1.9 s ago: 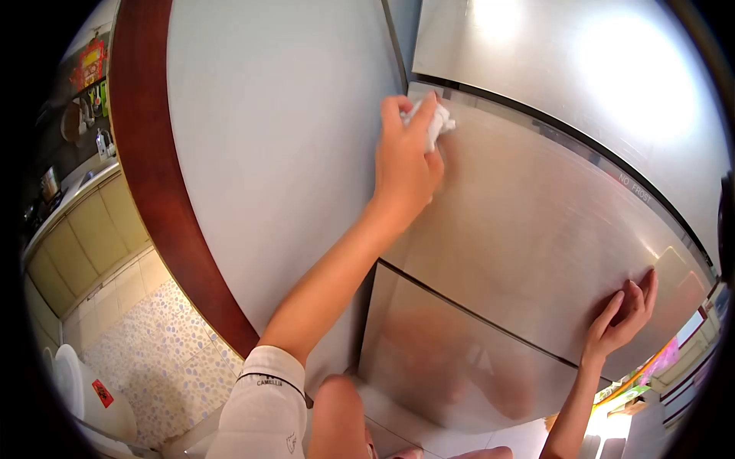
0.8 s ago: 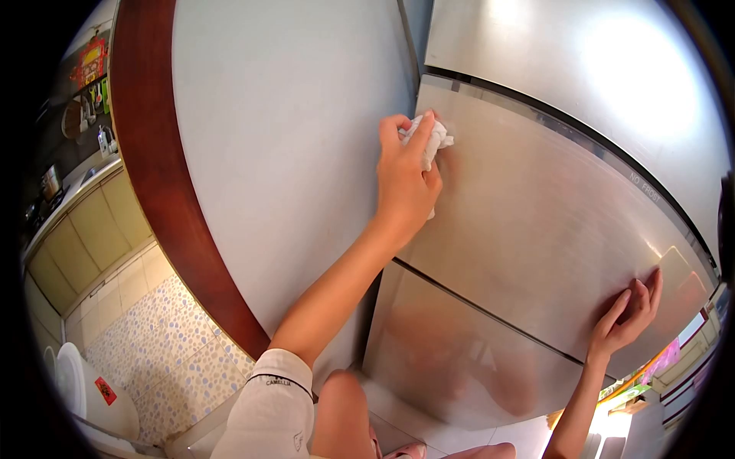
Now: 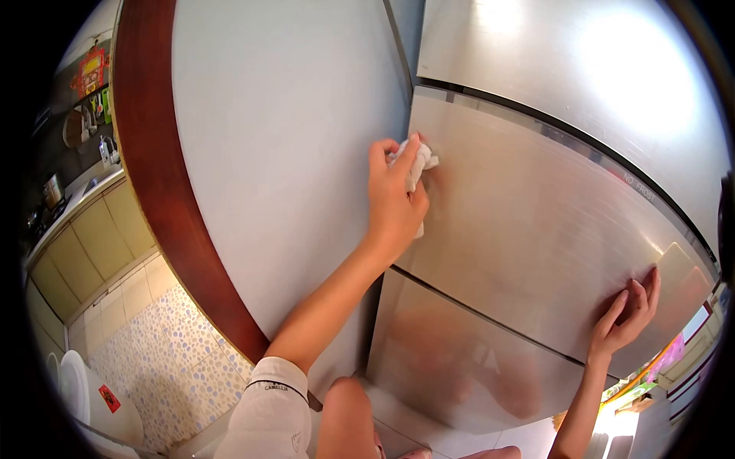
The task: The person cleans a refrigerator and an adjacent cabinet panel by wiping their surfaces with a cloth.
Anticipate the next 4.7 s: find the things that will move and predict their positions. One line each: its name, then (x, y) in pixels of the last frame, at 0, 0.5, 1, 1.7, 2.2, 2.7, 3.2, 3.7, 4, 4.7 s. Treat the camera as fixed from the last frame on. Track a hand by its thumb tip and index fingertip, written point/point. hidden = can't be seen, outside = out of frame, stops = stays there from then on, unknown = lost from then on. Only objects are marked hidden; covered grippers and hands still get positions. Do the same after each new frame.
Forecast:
white cleaning cloth: (416, 163) (411, 159) (421, 168) (423, 161) (430, 140) (435, 250) (461, 378) (504, 420) (507, 416) (622, 252)
left hand: (410, 172)/(421, 136) (406, 173)/(417, 134) (410, 176)/(426, 138) (422, 174)/(431, 137) (435, 137)/(425, 118) (442, 252)/(439, 239) (458, 362)/(457, 347) (495, 437)/(506, 429) (495, 429)/(511, 417) (493, 311)/(502, 294)

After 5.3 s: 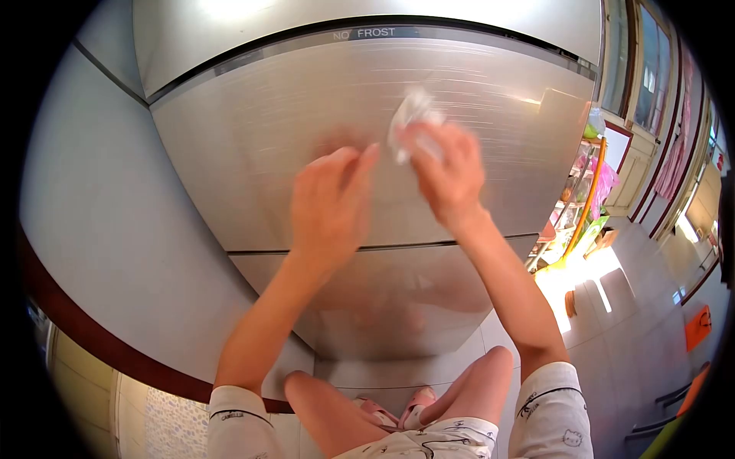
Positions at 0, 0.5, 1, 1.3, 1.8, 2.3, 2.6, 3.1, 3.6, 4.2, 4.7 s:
white cleaning cloth: (413, 122) (471, 146) (471, 146) (471, 147) (417, 108) (409, 165) (478, 79) (280, 244) (302, 121) (340, 131) (304, 153)
left hand: (357, 180)/(371, 150) (393, 161)/(411, 126) (408, 164)/(418, 123) (404, 163)/(415, 125) (233, 190)/(221, 173) (220, 201)/(206, 190) (206, 197)/(182, 189) (199, 199)/(182, 188) (197, 201)/(200, 194) stops
right hand: (427, 153)/(404, 138) (473, 163)/(461, 147) (473, 164)/(462, 149) (473, 162)/(463, 148) (426, 130)/(410, 101) (431, 180)/(404, 168) (491, 94)/(476, 72) (296, 253)/(276, 247) (321, 143)/(296, 121) (357, 151)/(332, 131) (329, 173)/(300, 160)

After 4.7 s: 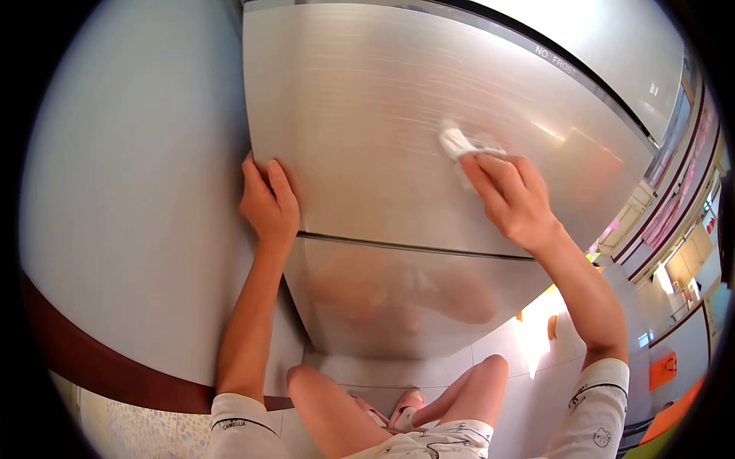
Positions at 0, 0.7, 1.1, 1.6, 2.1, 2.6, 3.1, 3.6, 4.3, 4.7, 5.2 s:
white cleaning cloth: (465, 148) (368, 116) (347, 114) (446, 64) (382, 60) (469, 72) (558, 64) outside outside (510, 54) (244, 56)
right hand: (480, 178)/(470, 157) (402, 150)/(383, 133) (381, 154)/(363, 134) (478, 102)/(455, 65) (409, 91)/(386, 66) (499, 103)/(476, 63) (578, 95)/(567, 61) (427, 18)/outside (341, 11)/(330, 1) (543, 78)/(520, 51) (291, 72)/(272, 65)

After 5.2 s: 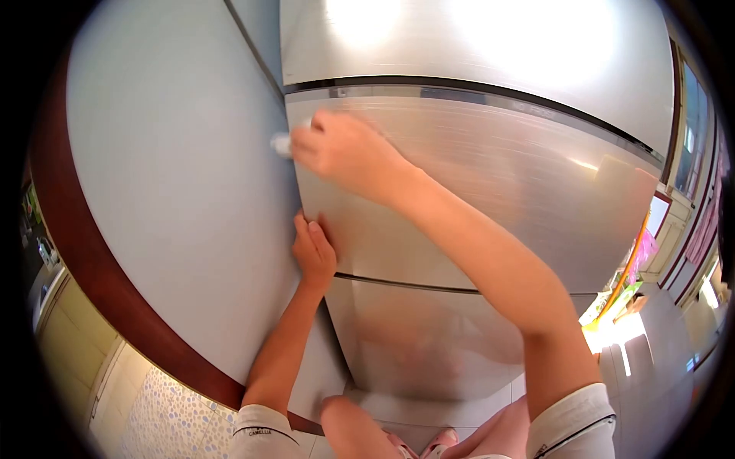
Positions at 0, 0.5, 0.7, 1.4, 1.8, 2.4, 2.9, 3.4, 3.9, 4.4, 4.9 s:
white cleaning cloth: (287, 142) (551, 127) (552, 129) (550, 129) (555, 131) (574, 139) (572, 137) (567, 136) (566, 136) (565, 137) (558, 135)
left hand: (314, 222)/(308, 207) (370, 168)/(366, 186) (363, 106)/(365, 129) (368, 112)/(372, 130) (373, 104)/(377, 120) (405, 98)/(407, 116) (432, 92)/(432, 110) (432, 98)/(433, 114) (423, 97)/(424, 110) (407, 91)/(416, 107) (359, 132)/(354, 151)
right hand: (323, 154)/(309, 149) (565, 147)/(553, 120) (565, 147)/(552, 120) (564, 145)/(550, 121) (570, 148)/(557, 125) (584, 155)/(576, 132) (584, 154)/(575, 130) (579, 152)/(570, 130) (578, 153)/(569, 130) (578, 154)/(568, 130) (568, 153)/(556, 126)

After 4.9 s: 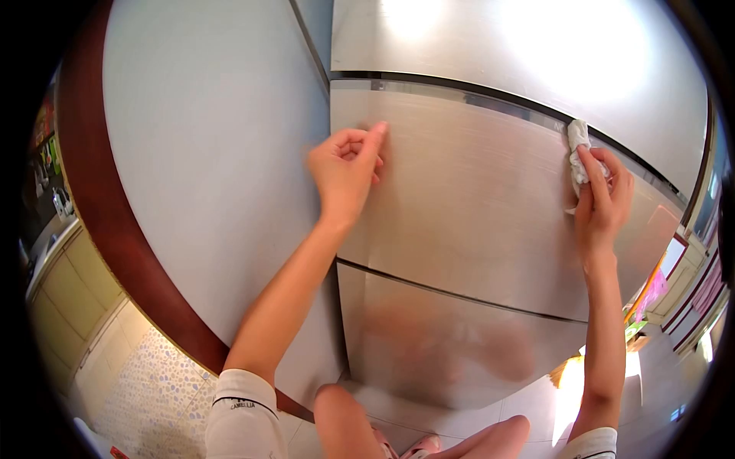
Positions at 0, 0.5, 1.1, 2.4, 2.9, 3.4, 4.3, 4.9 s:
white cleaning cloth: (581, 156) (376, 87) (331, 108) (640, 255) (528, 2) (673, 83) outside outside
left hand: (383, 127)/(376, 145) (387, 161)/(361, 149) (344, 171)/(323, 146) (392, 160)/(369, 114) (381, 159)/(364, 116) (390, 165)/(368, 117) (391, 170)/(358, 124) (386, 174)/(360, 131)
right hand: (590, 177)/(580, 146) (412, 111)/(395, 93) (345, 138)/(328, 120) (635, 268)/(651, 244) (522, 51)/(514, 7) (666, 87)/(675, 67) outside outside

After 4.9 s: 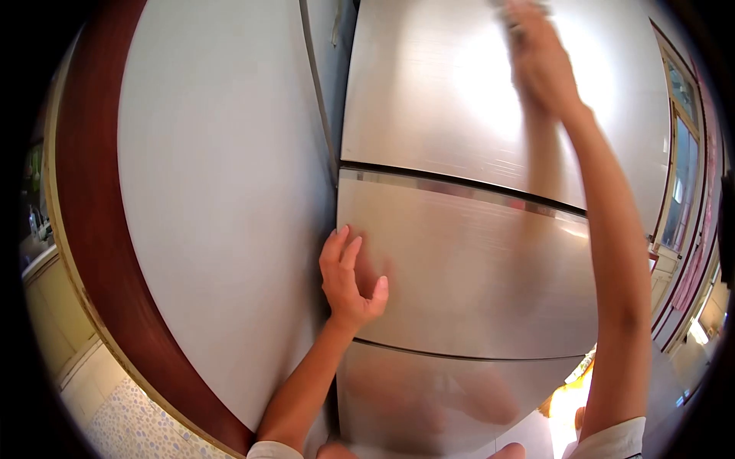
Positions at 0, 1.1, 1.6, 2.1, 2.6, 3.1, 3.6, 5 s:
white cleaning cloth: (519, 11) (415, 152) (514, 163) (375, 125) (643, 200) (582, 200) (590, 195) (587, 194)
right hand: (531, 43)/(511, 10) (443, 182)/(416, 161) (541, 194)/(515, 171) (400, 172)/(375, 149) (631, 222)/(644, 190) (578, 233)/(577, 210) (570, 228)/(573, 202) (598, 228)/(591, 207)

